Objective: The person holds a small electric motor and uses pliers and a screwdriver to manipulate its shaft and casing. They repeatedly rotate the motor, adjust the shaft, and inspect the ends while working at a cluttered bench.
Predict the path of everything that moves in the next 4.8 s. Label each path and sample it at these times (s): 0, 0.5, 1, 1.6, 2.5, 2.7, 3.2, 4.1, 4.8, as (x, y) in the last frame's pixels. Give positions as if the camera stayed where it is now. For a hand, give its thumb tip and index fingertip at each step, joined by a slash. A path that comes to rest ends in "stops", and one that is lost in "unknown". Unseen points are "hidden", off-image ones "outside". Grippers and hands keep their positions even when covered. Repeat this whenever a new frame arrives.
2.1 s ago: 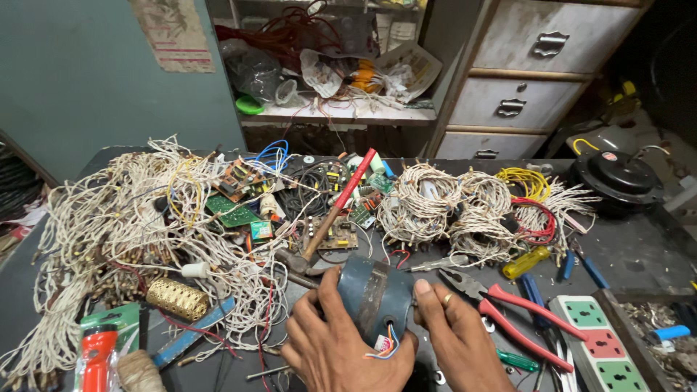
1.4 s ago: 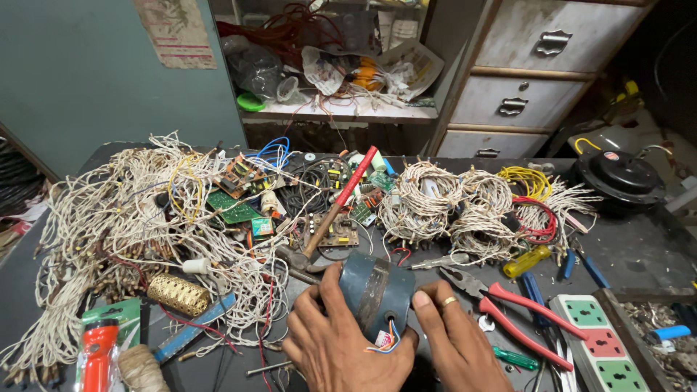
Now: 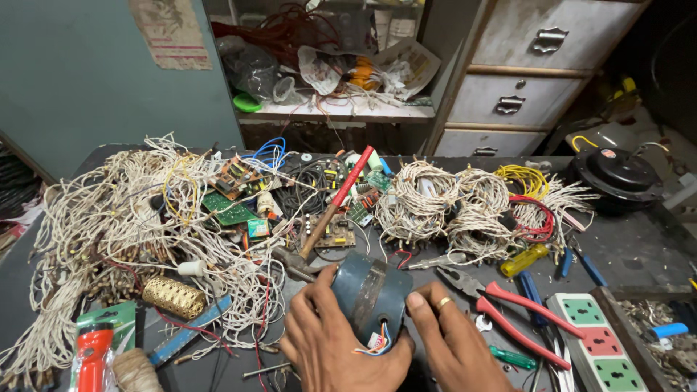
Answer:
red-handled pliers: (499, 304) (491, 299) (497, 288) (516, 260) (411, 212) (386, 202) (383, 232) (479, 293) (483, 287)
left hand: (400, 331)/(326, 255) (392, 338)/(325, 271) (395, 334)/(324, 275) (396, 330)/(320, 275) (402, 332)/(326, 274) (403, 337)/(326, 276) (398, 335)/(323, 276) (399, 333)/(325, 270) (411, 335)/(326, 271)
right hand: (412, 311)/(406, 297) (519, 348)/(521, 290) (512, 321)/(533, 288) (541, 291)/(527, 252) (436, 226)/(420, 204) (428, 209)/(416, 192) (418, 221)/(418, 211) (471, 321)/(497, 290) (508, 289)/(518, 266)

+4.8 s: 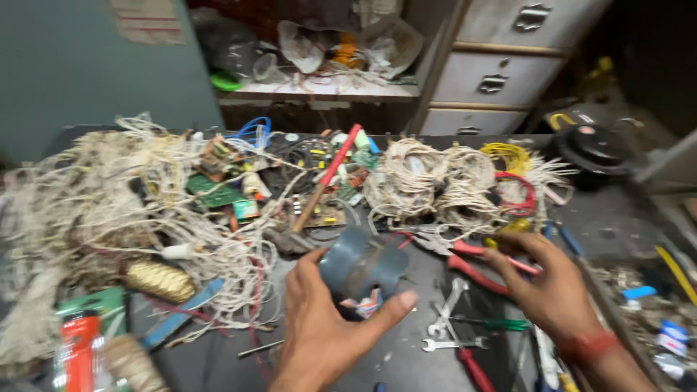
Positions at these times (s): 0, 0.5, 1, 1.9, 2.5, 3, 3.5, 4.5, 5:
blue-grey electric motor: (364, 270) (370, 267) (374, 258) (380, 265) (388, 266) (382, 264) (376, 260) (374, 256) (370, 260)
long thin metal bolt: (261, 348) (261, 348) (261, 348) (302, 322) (297, 288) (295, 263) (340, 268) (406, 256) (430, 252)
left hand: (402, 304)/(316, 248) (322, 283)/(326, 260) (341, 292)/(341, 260) (292, 335)/(284, 329) (302, 288)/(311, 271) (298, 271)/(296, 262) (336, 285)/(336, 274) (390, 291)/(357, 267) (388, 301)/(326, 217)
right hand: (491, 258)/(500, 236) (374, 331)/(418, 241) (363, 308)/(385, 248) (386, 308)/(399, 250) (399, 310)/(403, 251) (370, 322)/(430, 229) (410, 315)/(411, 223) (423, 297)/(417, 293) (432, 282)/(415, 281)

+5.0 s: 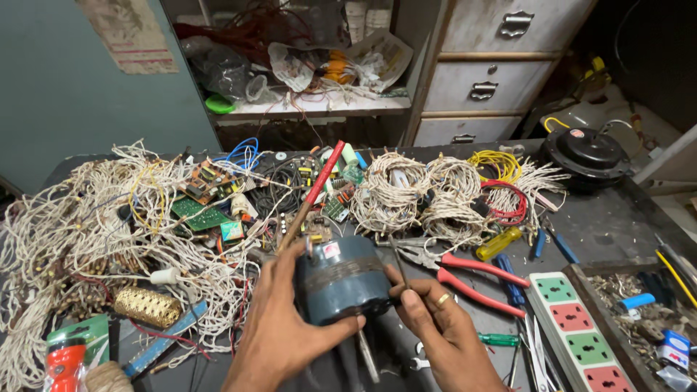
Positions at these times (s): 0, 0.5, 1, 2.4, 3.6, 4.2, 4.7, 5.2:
blue-grey electric motor: (342, 280) (324, 286) (308, 301) (289, 304) (287, 307) (292, 305) stops
long thin metal bolt: (401, 269) (400, 265) (391, 269) (366, 329) (357, 307) (354, 302) (350, 304) (341, 306)
left hand: (360, 321)/(297, 238) (345, 327)/(284, 264) (330, 349)/(257, 286) (308, 340)/(258, 271) (311, 337)/(259, 274) (318, 336)/(266, 260) (320, 342)/(267, 269) (320, 340)/(269, 271)
right hand: (409, 299)/(394, 298) (406, 295)/(391, 296) (399, 302)/(381, 303) (386, 367)/(380, 365) (377, 330)/(368, 331) (374, 319)/(367, 319) (371, 314)/(361, 326) (349, 305)/(342, 322)

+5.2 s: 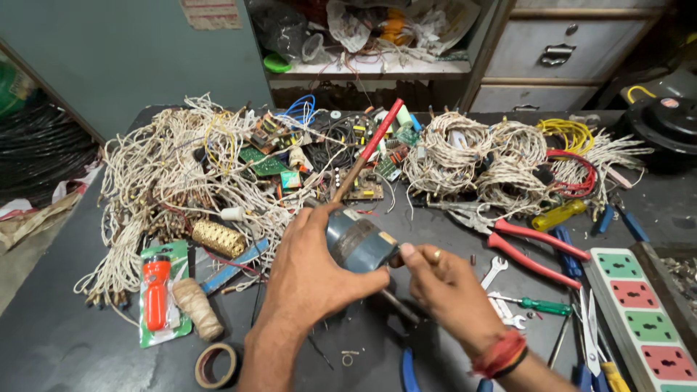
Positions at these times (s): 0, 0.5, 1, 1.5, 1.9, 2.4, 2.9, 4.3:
blue-grey electric motor: (357, 243) (355, 241) (355, 241) (367, 245) (366, 270) (365, 271) (365, 274) (386, 284)
long thin metal bolt: (399, 249) (402, 247) (401, 243) (414, 237) (413, 241) (413, 241) (414, 246) hidden
left hand: (380, 274)/(335, 209) (381, 266)/(332, 202) (394, 267)/(328, 197) (405, 253)/(336, 210) (357, 211)/(341, 216) (352, 210)/(337, 214) (332, 215)/(337, 223) (337, 277)/(342, 250)
right hand: (405, 251)/(395, 268) (412, 255)/(407, 287) (409, 255)/(409, 265) (418, 249)/(427, 243) (423, 251)/(416, 257) (422, 240)/(421, 266) (424, 250)/(423, 265) (404, 226)/(398, 223)

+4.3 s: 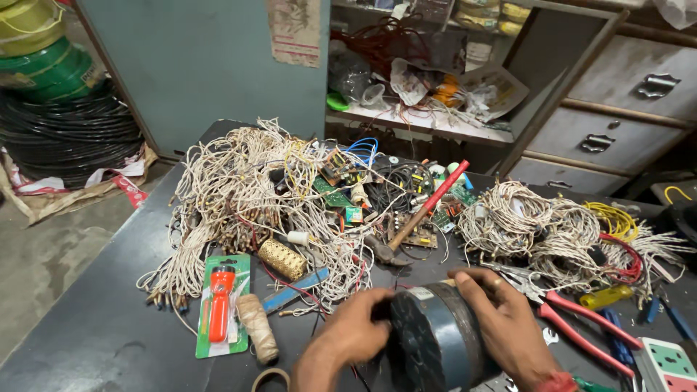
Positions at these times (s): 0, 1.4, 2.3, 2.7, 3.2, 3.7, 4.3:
blue-grey electric motor: (438, 338) (473, 336) (478, 330) (486, 338) (483, 344) stops
left hand: (388, 322)/(393, 295) (413, 318)/(390, 313) (469, 376)/(435, 360) (525, 368)/(450, 279) (492, 388)/(442, 293) outside/(447, 293) outside/(429, 276)
right hand: (464, 283)/(454, 278) (531, 298)/(505, 290) (528, 299)/(502, 291) (524, 313)/(506, 302) (510, 315)/(500, 322) (515, 325)/(510, 333) (517, 322)/(506, 327)

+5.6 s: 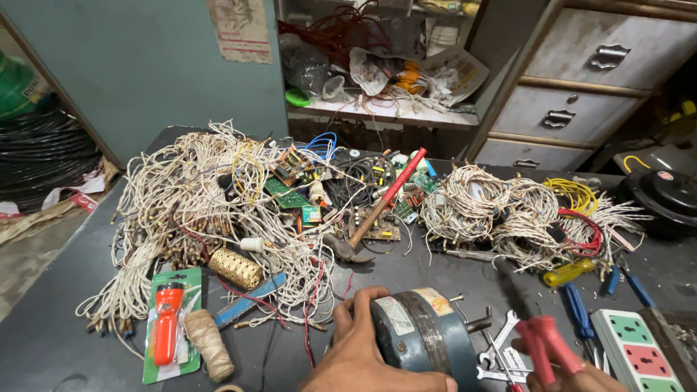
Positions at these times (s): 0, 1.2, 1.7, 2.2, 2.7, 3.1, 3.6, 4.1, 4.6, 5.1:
blue-grey electric motor: (425, 338) (424, 341) (422, 343) (417, 339) (410, 339) (420, 340) (417, 310) (444, 299) stops
red-handled pliers: (536, 332) (533, 316) (553, 323) stops
long thin metal bolt: (456, 298) (464, 312) hidden hidden hidden hidden hidden hidden hidden hidden
left hand: (440, 385)/(377, 294) (441, 388)/(376, 295) outside/(385, 293) (432, 388)/(380, 289) (380, 391)/(352, 314) (413, 391)/(392, 287) (437, 360)/(379, 263) (471, 340)/(411, 255) (467, 327)/(408, 251) (463, 338)/(411, 251)
right hand: (540, 323)/(566, 304) (521, 338)/(526, 316) (464, 311)/(458, 314) (469, 361)/(457, 322) (467, 350)/(451, 304) (539, 310)/(533, 289) (589, 352)/(590, 343) (590, 334)/(593, 329) (490, 345)/(488, 332) (484, 347)/(486, 320)

